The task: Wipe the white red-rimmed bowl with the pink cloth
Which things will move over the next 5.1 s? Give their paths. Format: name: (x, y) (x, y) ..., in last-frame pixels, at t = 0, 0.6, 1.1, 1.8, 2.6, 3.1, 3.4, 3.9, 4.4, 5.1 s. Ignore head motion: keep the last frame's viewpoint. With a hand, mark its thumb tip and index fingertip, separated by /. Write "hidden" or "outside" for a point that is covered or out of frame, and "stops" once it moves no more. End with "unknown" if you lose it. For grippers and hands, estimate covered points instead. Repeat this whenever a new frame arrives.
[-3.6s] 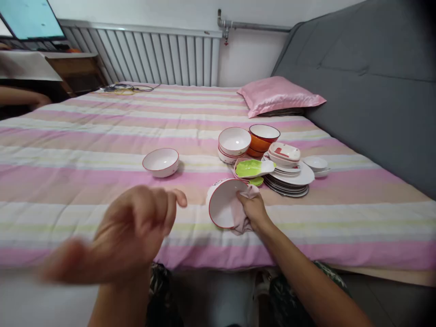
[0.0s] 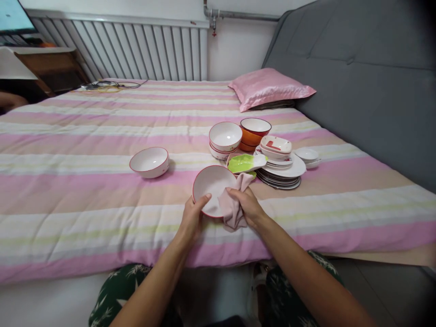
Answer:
white red-rimmed bowl: (214, 191) (208, 190) (209, 192) (216, 198) (220, 211) (220, 220) (221, 218) (217, 211) (211, 201) (213, 200)
pink cloth: (236, 203) (233, 200) (247, 185) (238, 204) (230, 185) (223, 201) (223, 196) (230, 188) (233, 224) (234, 222)
left hand: (212, 194)/(211, 186) (200, 191)/(204, 188) (200, 191)/(203, 189) (204, 194)/(208, 193) (216, 214)/(216, 191) (218, 219)/(221, 195) (218, 214)/(217, 197) (212, 208)/(210, 192) (198, 203)/(197, 186) (204, 208)/(195, 190)
right hand: (227, 188)/(227, 182) (239, 183)/(241, 185) (262, 169)/(259, 174) (233, 184)/(242, 163) (237, 197)/(223, 177) (233, 202)/(217, 192) (237, 200)/(218, 188) (233, 197)/(220, 181) (220, 194)/(217, 189) (220, 198)/(217, 191)

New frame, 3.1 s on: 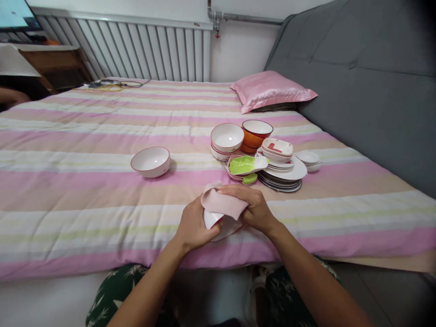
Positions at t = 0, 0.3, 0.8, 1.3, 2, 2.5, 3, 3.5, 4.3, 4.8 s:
white red-rimmed bowl: (221, 221) (221, 219) (218, 212) (212, 201) (214, 201) (218, 202) (214, 206) (212, 204) (214, 206) (211, 208)
pink cloth: (224, 202) (224, 197) (231, 190) (234, 226) (234, 223) (232, 187) (223, 189) (227, 190) (225, 194) (220, 194)
left hand: (219, 220)/(222, 196) (218, 215)/(218, 198) (213, 209)/(211, 193) (199, 204)/(198, 186) (205, 209)/(196, 190) (219, 206)/(210, 184) (212, 207)/(211, 185) (206, 201)/(202, 184) (222, 214)/(214, 189) (209, 214)/(207, 189)
right hand: (234, 203)/(219, 193) (238, 202)/(220, 189) (233, 198)/(221, 181) (221, 195)/(218, 189) (221, 199)/(218, 192) (237, 193)/(227, 178) (226, 210)/(218, 181) (235, 197)/(221, 176) (234, 198)/(221, 183) (232, 201)/(218, 184)

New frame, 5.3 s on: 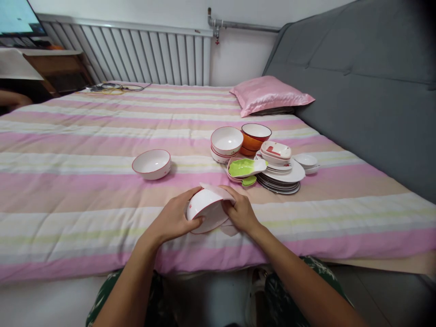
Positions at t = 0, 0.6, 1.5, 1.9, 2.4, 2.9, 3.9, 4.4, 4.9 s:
white red-rimmed bowl: (208, 209) (209, 207) (213, 205) (213, 202) (212, 202) (216, 205) (209, 200) (200, 195) (196, 188)
pink cloth: (222, 195) (228, 201) (225, 197) (228, 199) (230, 207) (230, 196) (230, 206) (227, 201) (232, 203)
left hand: (202, 218)/(204, 188) (201, 218)/(205, 187) (216, 219)/(208, 186) (213, 218)/(208, 185) (213, 216)/(207, 185) (214, 219)/(211, 185) (208, 208)/(200, 183) (191, 200)/(187, 195) (185, 199)/(183, 196)
right hand: (226, 202)/(217, 188) (227, 201)/(218, 188) (233, 201)/(223, 184) (230, 199)/(223, 184) (225, 198)/(220, 187) (234, 197)/(229, 181) (227, 198)/(225, 187) (231, 199)/(225, 194) (241, 187)/(237, 184)

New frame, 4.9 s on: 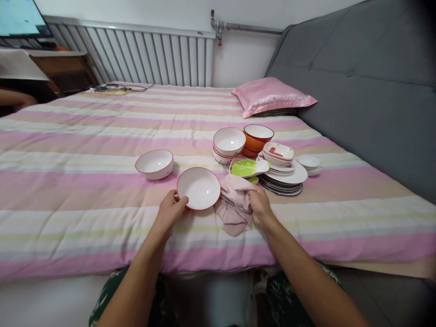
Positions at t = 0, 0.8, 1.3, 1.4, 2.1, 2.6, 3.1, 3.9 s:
white red-rimmed bowl: (198, 188) (203, 189) (210, 192) (210, 192) (214, 194) (215, 201) (216, 202) (217, 204)
pink cloth: (234, 203) (218, 196) (226, 194) (226, 194) (233, 200) (238, 200) (236, 203) (236, 211)
left hand: (187, 199)/(186, 196) (199, 205)/(202, 201) (204, 211)/(210, 212) (205, 211)/(211, 213) (205, 212)/(210, 204) (197, 208)/(202, 191) (197, 208)/(200, 191) (197, 207)/(200, 187)
right hand: (244, 187)/(239, 185) (215, 217)/(221, 181) (216, 211)/(230, 182) (216, 211)/(231, 182) (231, 201)/(242, 176) (233, 192)/(235, 176) (229, 195)/(227, 183) (230, 198)/(225, 186)

